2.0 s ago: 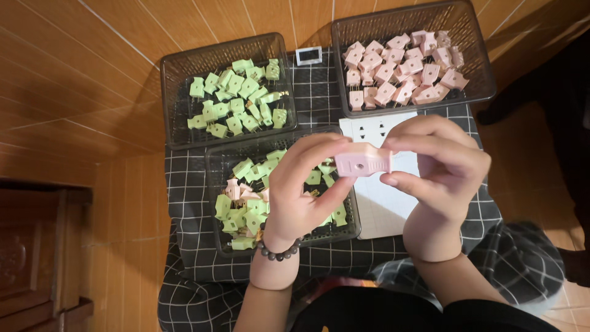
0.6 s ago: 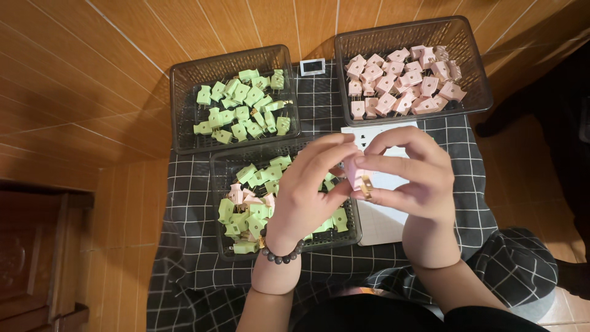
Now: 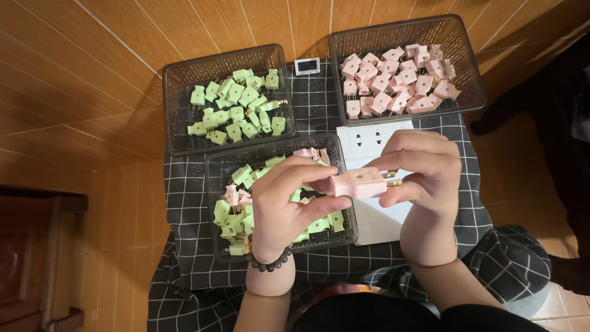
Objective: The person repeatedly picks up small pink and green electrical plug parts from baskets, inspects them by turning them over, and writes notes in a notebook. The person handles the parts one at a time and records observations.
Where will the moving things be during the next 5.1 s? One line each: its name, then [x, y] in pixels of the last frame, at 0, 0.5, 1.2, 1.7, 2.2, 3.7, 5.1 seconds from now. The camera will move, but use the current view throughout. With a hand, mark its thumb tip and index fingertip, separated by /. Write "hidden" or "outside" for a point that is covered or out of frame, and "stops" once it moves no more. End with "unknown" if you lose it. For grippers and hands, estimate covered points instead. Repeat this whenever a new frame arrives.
pink plug: [360, 184] [352, 174] [357, 171] [358, 172] [348, 180] hidden hidden
left hand: [346, 203]/[334, 171] [335, 173]/[335, 152] [337, 175]/[340, 150] [334, 182]/[334, 154] [351, 192]/[348, 173] [355, 118]/[362, 120] [355, 142]/[363, 129]
right hand: [382, 205]/[372, 167] [366, 199]/[371, 162] [368, 181]/[378, 155] [373, 195]/[381, 150] [344, 185]/[337, 147] [362, 183]/[371, 149] [357, 194]/[367, 153]

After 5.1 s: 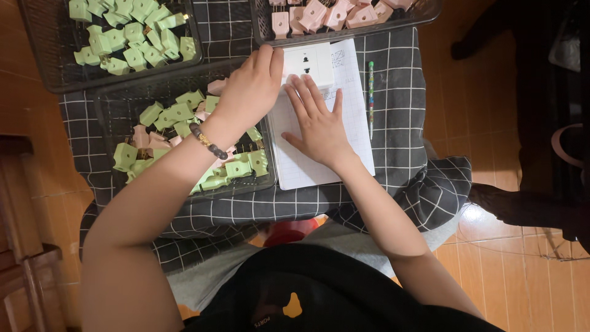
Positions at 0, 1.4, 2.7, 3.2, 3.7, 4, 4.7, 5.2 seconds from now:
green pen: [371, 97] [371, 97] [371, 97] [371, 97] [371, 97] [366, 91] [379, 123] [353, 109]
left hand: [268, 71]/[275, 52] [303, 33]/[301, 29] [302, 58]/[307, 63] [305, 60]/[298, 41] [374, 128]/[351, 39] [325, 231]/[352, 209] [317, 214]/[333, 200] [316, 215]/[332, 202]
right hand: [281, 134]/[288, 84] [291, 135]/[292, 85] [301, 108]/[310, 73] [309, 116]/[310, 77] [380, 117]/[382, 129] [368, 120]/[380, 118] [361, 111]/[359, 113] [343, 94]/[340, 96]

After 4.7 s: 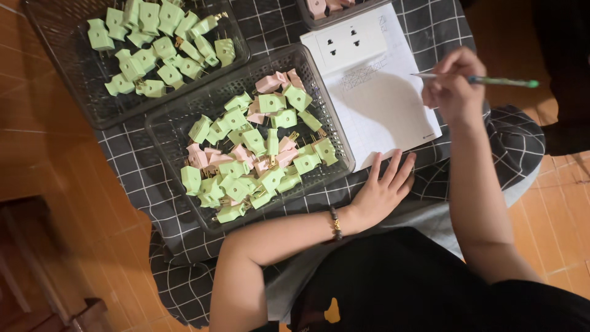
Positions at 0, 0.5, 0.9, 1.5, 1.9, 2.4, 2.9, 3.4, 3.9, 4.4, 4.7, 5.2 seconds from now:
pink plug: [268, 83] [268, 83] [268, 83] [268, 83] [268, 83] [268, 83] [303, 93] [374, 114] [393, 102] [398, 98] [408, 100] [407, 118]
green pen: [478, 80] [435, 76] [427, 70] [430, 71] [473, 19] [423, 59] stops
left hand: [399, 193]/[412, 175] [397, 195]/[409, 178] [396, 196]/[407, 177] [398, 195]/[407, 178] [396, 192]/[406, 175] [379, 180]/[388, 166] [275, 93]/[268, 89] [372, 152]/[378, 123] [396, 151]/[396, 114] [383, 131]/[388, 71] [398, 144]/[390, 85] [401, 158]/[387, 109]
right hand: [439, 76]/[443, 77] [409, 65]/[406, 67] [401, 60]/[398, 64] [405, 63]/[401, 67] [435, 51]/[439, 61] [423, 82]/[429, 67] [427, 89]/[431, 73] [452, 153]/[480, 69] [429, 127]/[439, 72] [429, 134]/[447, 73] [456, 140]/[450, 65] [450, 147]/[458, 72]

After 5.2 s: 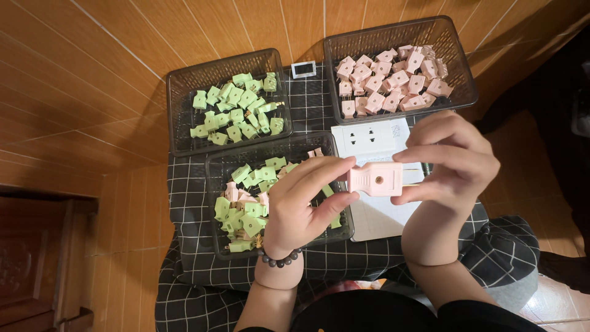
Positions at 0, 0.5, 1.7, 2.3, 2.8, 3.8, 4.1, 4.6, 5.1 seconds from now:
pink plug: [376, 179] [382, 187] [362, 181] [351, 145] [354, 137] [358, 127] hidden hidden hidden
left hand: [354, 193]/[349, 161] [375, 197]/[371, 169] [379, 204]/[359, 170] [361, 162]/[349, 131] [348, 129]/[347, 128] [362, 129]/[359, 124] [381, 126]/[366, 129] [369, 134]/[367, 127] [382, 133]/[381, 135]
right hand: [395, 199]/[402, 153] [371, 188]/[365, 152] [359, 167]/[347, 152] [374, 158]/[374, 142] [366, 189]/[362, 158] [367, 191]/[360, 151] [367, 194]/[361, 155] [364, 197]/[362, 168] [364, 191]/[374, 155]

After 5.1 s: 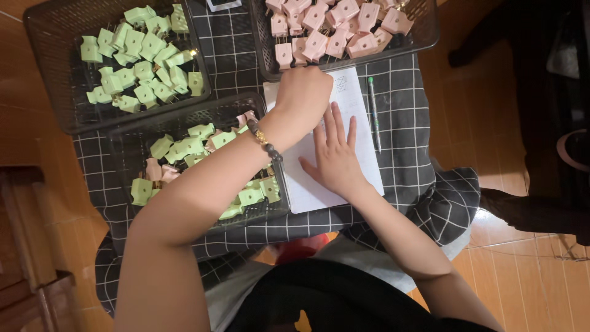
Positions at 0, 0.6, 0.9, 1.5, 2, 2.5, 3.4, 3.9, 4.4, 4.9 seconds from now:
green pen: [375, 113] [375, 113] [375, 113] [376, 106] [389, 125] [383, 133] [381, 132] [398, 90] [378, 88] [378, 88]
left hand: [321, 89]/[319, 91] [300, 79]/[295, 69] [362, 64]/outside [345, 222]/[372, 214] [341, 222]/[365, 211] [343, 226]/[364, 210] [344, 225]/[362, 208] [344, 222]/[362, 209] [337, 235]/[352, 224] [173, 137]/[173, 144]
right hand: [302, 160]/[312, 117] [306, 147]/[313, 106] [363, 111]/[365, 98] [374, 118]/[379, 118] [374, 118]/[365, 111] [341, 104]/[348, 116] [346, 111]/[349, 120] [364, 107]/[378, 128] [363, 128]/[377, 124] [368, 132]/[377, 127]

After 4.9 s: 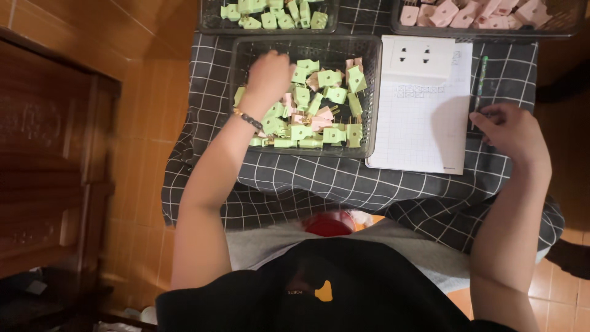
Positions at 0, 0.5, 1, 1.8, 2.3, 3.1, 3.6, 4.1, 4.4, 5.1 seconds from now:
pink plug: [265, 82] [279, 72] [297, 60] [422, 60] [422, 64] [407, 81] [413, 69] [413, 61] [407, 60] [411, 51]
left hand: [295, 66]/[288, 74] [258, 82]/[256, 87] [288, 60]/[295, 35] [394, 66]/[412, 22] [401, 71]/[406, 27] [399, 93]/[413, 28] [409, 65]/[418, 15] [405, 70]/[398, 15] [407, 77]/[401, 16] [402, 60]/[397, 30]
right hand: [474, 116]/[480, 116] [470, 117]/[476, 118] [472, 111]/[480, 107] [426, 82]/[464, 38] [437, 84]/[456, 40] [417, 98]/[448, 51] [424, 64]/[426, 24] [440, 66]/[450, 37] [428, 61]/[437, 32] [413, 93]/[419, 66]

